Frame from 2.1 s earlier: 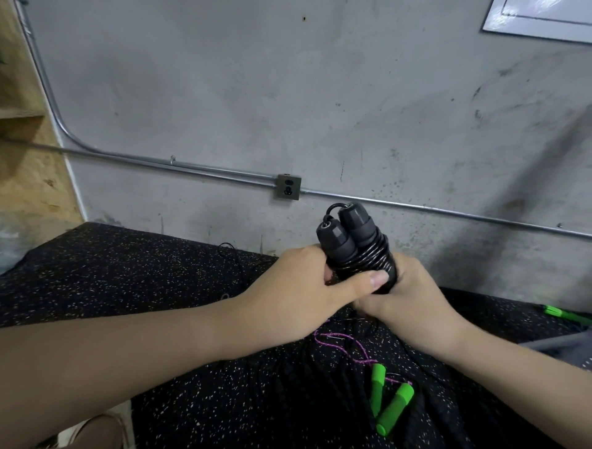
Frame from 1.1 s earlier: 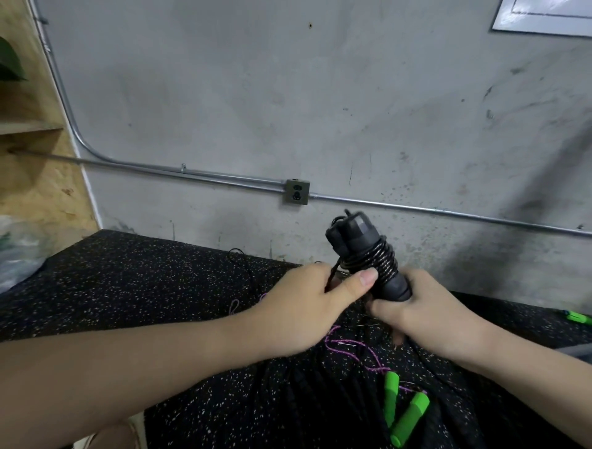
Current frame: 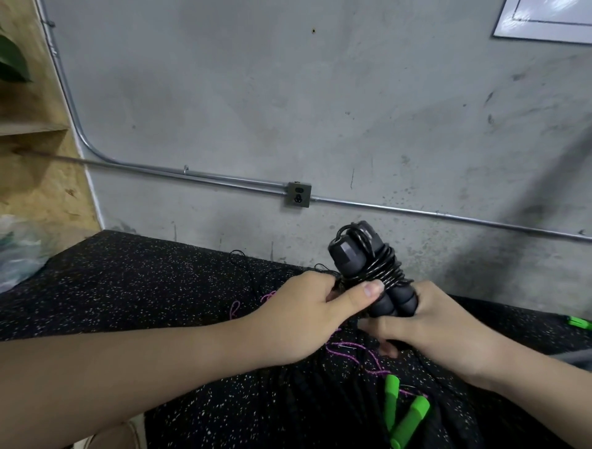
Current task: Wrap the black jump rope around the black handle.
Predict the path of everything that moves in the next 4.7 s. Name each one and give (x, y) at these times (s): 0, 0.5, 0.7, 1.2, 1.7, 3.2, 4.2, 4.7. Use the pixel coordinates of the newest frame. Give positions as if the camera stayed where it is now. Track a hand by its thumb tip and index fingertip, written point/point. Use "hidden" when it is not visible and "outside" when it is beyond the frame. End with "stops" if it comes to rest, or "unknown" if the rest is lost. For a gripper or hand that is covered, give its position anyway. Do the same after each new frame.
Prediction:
black jump rope with foam handles: (378, 276) (376, 316) (372, 295) (373, 275) (358, 282) (398, 282) (373, 302) (375, 271)
left hand: (384, 289)/(344, 323) (357, 309)/(357, 337) (365, 307)/(324, 326) (371, 300)/(317, 309) (372, 278)/(368, 292) (379, 279)/(321, 297) (381, 312)/(365, 299) (372, 287)/(332, 299)
right hand: (364, 330)/(372, 330) (363, 354)/(355, 362) (355, 348)/(369, 343) (363, 309)/(382, 311) (332, 336)/(331, 312) (387, 329)/(380, 324) (354, 361)/(340, 348) (356, 315)/(369, 315)

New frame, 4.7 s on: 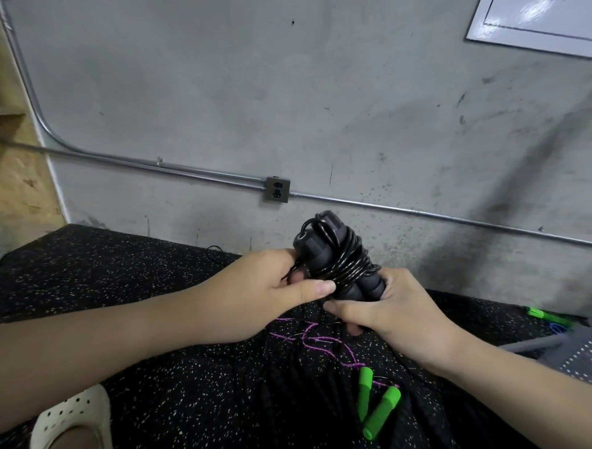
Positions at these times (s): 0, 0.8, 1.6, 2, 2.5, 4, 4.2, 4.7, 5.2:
black jump rope with foam handles: (344, 265) (333, 280) (347, 307) (355, 313) (379, 311) (362, 300) (360, 306) (359, 317) (359, 321)
left hand: (339, 281)/(302, 294) (343, 309)/(313, 298) (346, 291)/(346, 298) (347, 321)/(344, 293) (326, 291)/(343, 263) (328, 261)/(341, 239) (326, 259)/(336, 250) (331, 275)/(345, 241) (333, 280)/(323, 269)
right hand: (326, 309)/(339, 309) (316, 320)/(325, 309) (321, 275)/(311, 276) (324, 280)/(311, 290) (351, 254)/(331, 297) (345, 246)/(316, 276) (341, 254)/(314, 291) (330, 269)/(326, 297) (334, 276)/(322, 314)

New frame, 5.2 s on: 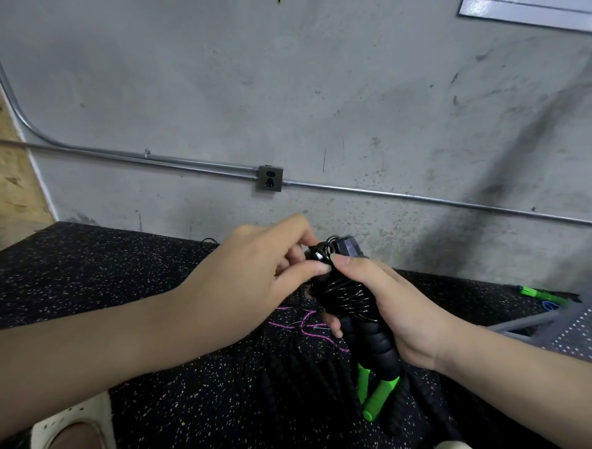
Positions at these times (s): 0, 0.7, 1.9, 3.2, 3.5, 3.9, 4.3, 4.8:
black jump rope with foam handles: (355, 306) (352, 328) (340, 339) outside outside outside outside outside
left hand: (328, 266)/(317, 255) (331, 291)/(307, 286) (298, 261)/(301, 284) outside/(300, 436) outside outside (273, 403)/(263, 410) (276, 391)/(266, 404)
right hand: (329, 262)/(317, 301) (316, 275)/(303, 340) (321, 283)/(295, 327) outside outside outside (320, 438)/(324, 434) (282, 391)/(285, 370)

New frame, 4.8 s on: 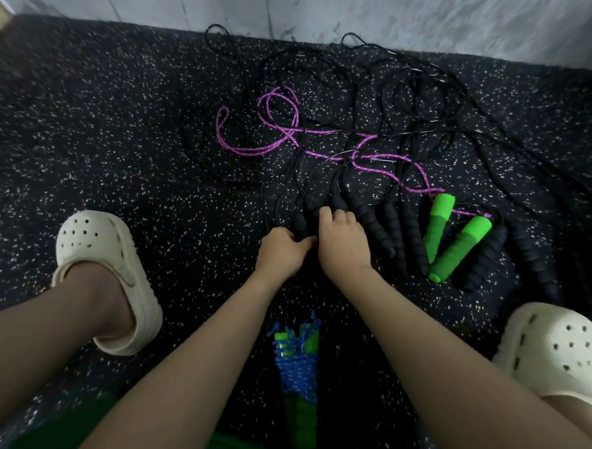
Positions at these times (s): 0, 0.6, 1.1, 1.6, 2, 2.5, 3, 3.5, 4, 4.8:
black jump rope with foam handles: (311, 231) (331, 232) (363, 206) hidden hidden hidden hidden hidden hidden hidden
left hand: (314, 236)/(301, 250) (308, 196)/(331, 205) (319, 128)/(345, 125) unknown
right hand: (321, 237)/(327, 214) (326, 233)/(316, 220) (342, 149)/(312, 162) unknown

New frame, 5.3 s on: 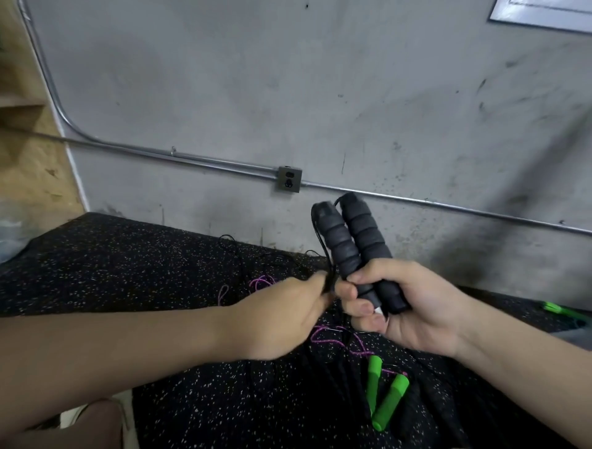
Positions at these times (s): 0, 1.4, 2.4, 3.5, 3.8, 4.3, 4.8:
black jump rope with foam handles: (359, 252) (353, 297) (328, 317) (366, 264) (376, 263) (366, 264) (354, 273)
left hand: (327, 295)/(325, 300) (319, 287)/(275, 294) (310, 299)/(288, 310) (355, 290)/(346, 309) (348, 288)/(338, 309) (368, 290)/(362, 303) (372, 298)/(368, 298)
right hand: (350, 287)/(336, 272) (364, 334)/(370, 337) (347, 372)/(330, 367) (358, 302)/(358, 308) (361, 294)/(360, 291) (352, 302)/(346, 292) (338, 324)/(341, 325)

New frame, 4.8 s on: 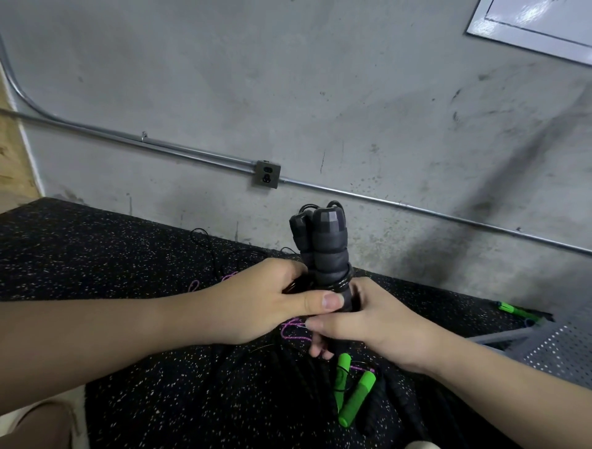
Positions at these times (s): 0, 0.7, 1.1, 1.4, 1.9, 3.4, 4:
black jump rope with foam handles: (327, 271) (330, 258) (329, 267) (332, 252) (338, 243) (324, 251) (338, 253)
left hand: (343, 297)/(339, 297) (340, 277)/(335, 277) (321, 273)/(331, 286) (334, 270)/(277, 297) (345, 262)/(292, 278) (336, 259)/(291, 284) (326, 271)/(279, 293)
right hand: (308, 324)/(310, 325) (300, 303)/(306, 283) (311, 314)/(305, 297) (313, 302)/(316, 298) (315, 278)/(316, 283) (291, 300)/(306, 288) (312, 300)/(307, 285)

